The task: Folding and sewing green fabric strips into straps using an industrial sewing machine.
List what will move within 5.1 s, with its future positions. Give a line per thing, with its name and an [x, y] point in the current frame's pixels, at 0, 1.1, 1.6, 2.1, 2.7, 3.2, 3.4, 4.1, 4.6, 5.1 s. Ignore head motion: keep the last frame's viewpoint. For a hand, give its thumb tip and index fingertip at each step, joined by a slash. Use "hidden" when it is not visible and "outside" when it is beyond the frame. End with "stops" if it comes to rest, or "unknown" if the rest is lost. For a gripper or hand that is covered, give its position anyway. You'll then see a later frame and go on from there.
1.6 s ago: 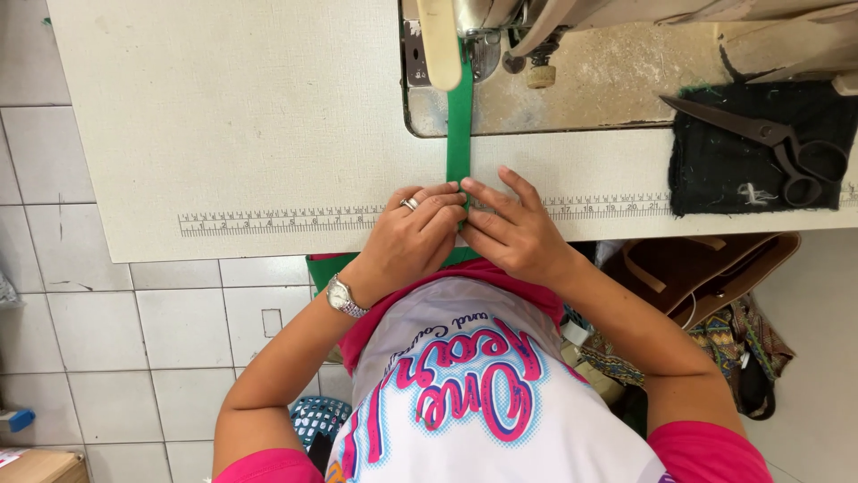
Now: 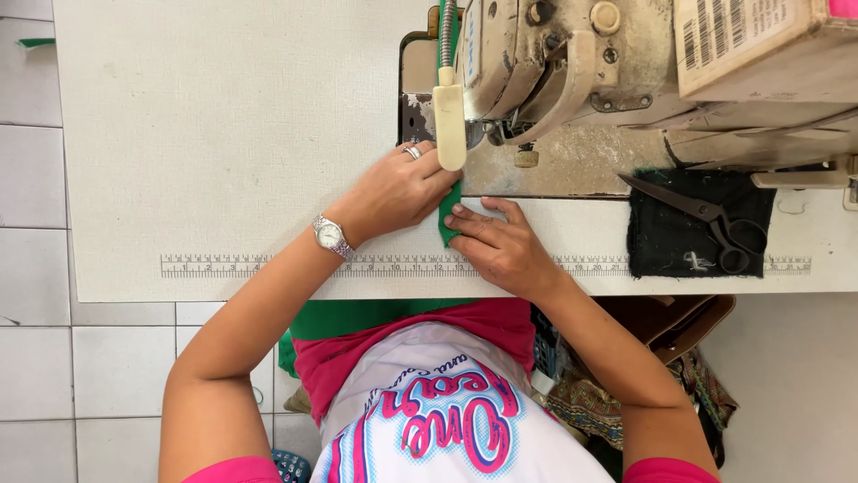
green fabric strip: [449, 195] [453, 194] [452, 200] [455, 197] [455, 192] [446, 225] [442, 229] [458, 180] [459, 169] [461, 150]
left hand: [453, 185]/[459, 173] [453, 185]/[453, 173] [455, 166]/[457, 165] [445, 171]/[456, 165] [451, 180]/[461, 172] [459, 177]/[467, 173] [463, 178]/[470, 172] [457, 237]/[456, 226] [464, 235]/[467, 227] [470, 217]/[470, 213]

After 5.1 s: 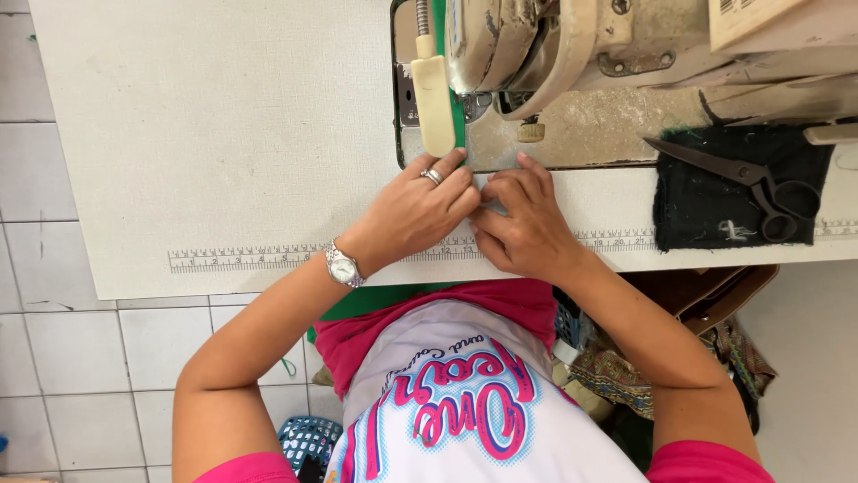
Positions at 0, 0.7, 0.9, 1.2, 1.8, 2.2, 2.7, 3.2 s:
green fabric strip: [457, 121] [460, 160] [461, 116] [461, 115] [448, 28] [446, 21] [437, 1] outside
left hand: [470, 196]/[470, 190] [451, 155]/[448, 156] [453, 160]/[446, 155] [453, 153]/[447, 153] [456, 147]/[448, 149] [453, 138]/[448, 126] [433, 139]/[449, 112] [426, 357]/[444, 358]
right hand: [473, 222]/[476, 215] [475, 183]/[469, 170] [477, 182]/[469, 168] [474, 183]/[466, 169] [473, 174]/[463, 155] [472, 157]/[460, 137] [473, 161]/[467, 146] [462, 165]/[456, 153]

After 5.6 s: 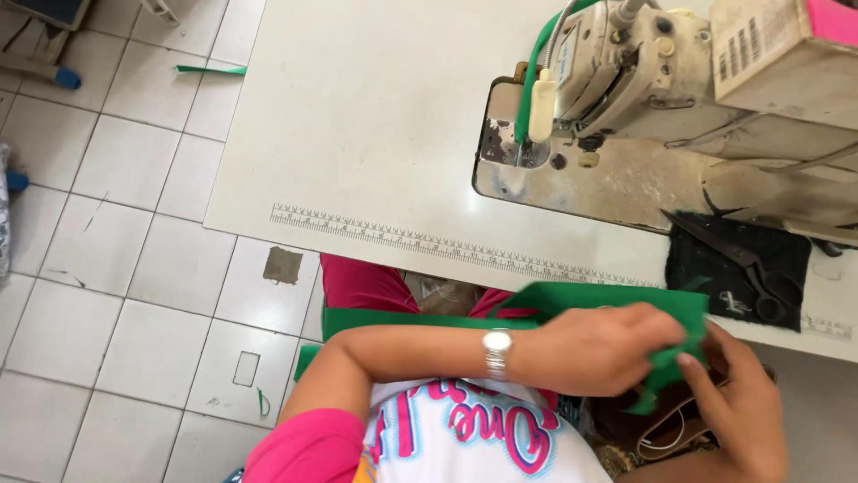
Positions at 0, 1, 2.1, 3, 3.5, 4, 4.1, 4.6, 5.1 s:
green fabric strip: [603, 302] [531, 306] [550, 309] [534, 297] [560, 304] [522, 287] [497, 280] [493, 265] [497, 268]
black metal scissors: [744, 262] [779, 263] [703, 217] [734, 257] stops
left hand: [632, 355]/[656, 336] [582, 277]/[606, 264] [580, 341]/[533, 329] [524, 300]/[538, 318] [548, 303]/[565, 316] [466, 273]/[492, 271] [447, 264]/[464, 258] [459, 226]/[483, 207] [471, 225]/[461, 232]
right hand: [700, 354]/[712, 322] [781, 264]/[769, 244] [694, 218]/[694, 204] [562, 321]/[545, 315] [568, 297]/[564, 284] [568, 289]/[574, 277] [553, 276]/[559, 270] [537, 263]/[532, 247] [540, 263]/[530, 265]

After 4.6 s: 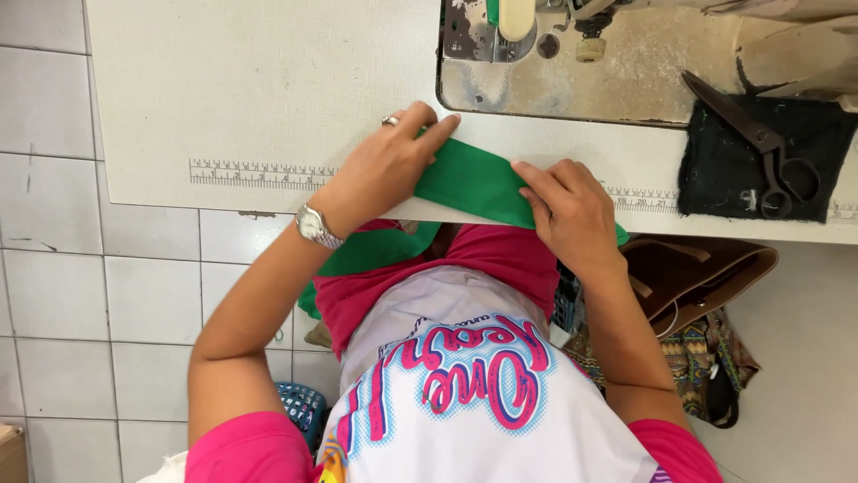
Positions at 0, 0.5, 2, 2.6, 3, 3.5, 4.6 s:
green fabric strip: [476, 184] [478, 184] [462, 171] [463, 170] [467, 171] [470, 175] [463, 164]
left hand: [426, 153]/[453, 124] [440, 151]/[429, 162] [420, 170]/[439, 142] [430, 178]/[445, 142] [449, 190]/[443, 142] [440, 179]/[438, 145] [430, 126]/[422, 125]
right hand: [526, 187]/[518, 168] [529, 188]/[517, 191] [468, 216]/[471, 181] [466, 221]/[472, 183] [473, 216]/[478, 196] [485, 210]/[493, 206] [497, 178]/[497, 177]

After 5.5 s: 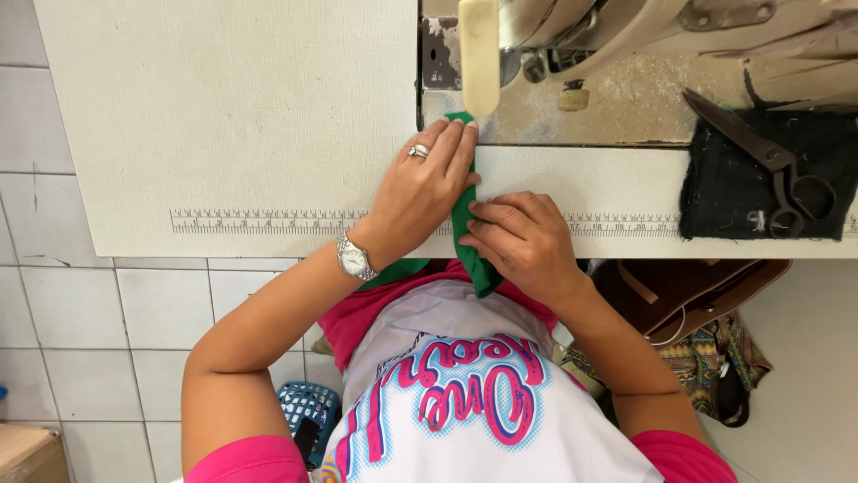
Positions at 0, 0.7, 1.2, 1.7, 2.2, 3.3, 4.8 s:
green fabric strip: [465, 221] [478, 206] [479, 199] [492, 202] [507, 213] [448, 267] [478, 195]
left hand: [486, 168]/[477, 129] [494, 113]/[477, 85] [482, 103]/[479, 55] [481, 73]/outside [488, 252]/[494, 231] [434, 295]/[421, 301] [475, 300]/[479, 290]
right hand: [465, 229]/[471, 225] [470, 182]/[482, 178] [477, 177]/[480, 159] [480, 143]/[479, 116] [515, 269]/[517, 268] [483, 281]/[479, 265] [470, 274]/[472, 270]

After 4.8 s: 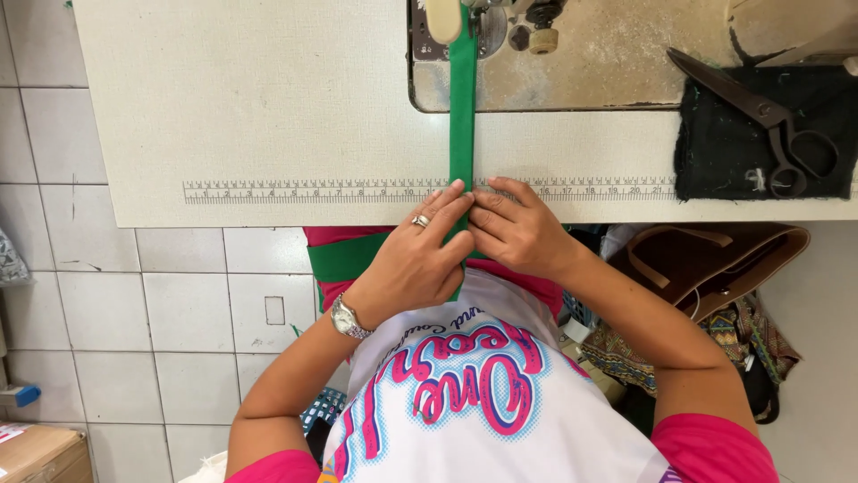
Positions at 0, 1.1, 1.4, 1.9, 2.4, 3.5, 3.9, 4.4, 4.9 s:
green fabric strip: [461, 148] [460, 168] [459, 166] [448, 183] [452, 191] [461, 179] [473, 146] [485, 137] [441, 182]
left hand: [462, 250]/[465, 239] [442, 134]/[447, 124] [476, 109]/[473, 72] [474, 87]/[474, 62] [471, 86]/[475, 66] [472, 103]/[473, 81] [468, 60]/[468, 41] [487, 166]/[473, 163] [435, 218]/[429, 206]
right hand: [458, 228]/[461, 225] [457, 219]/[464, 222] [459, 218]/[458, 217] [452, 199]/[449, 198] [462, 147]/[464, 151] [461, 127]/[464, 127] [467, 74]/[470, 81] [479, 77]/[465, 65] [468, 145]/[461, 115]

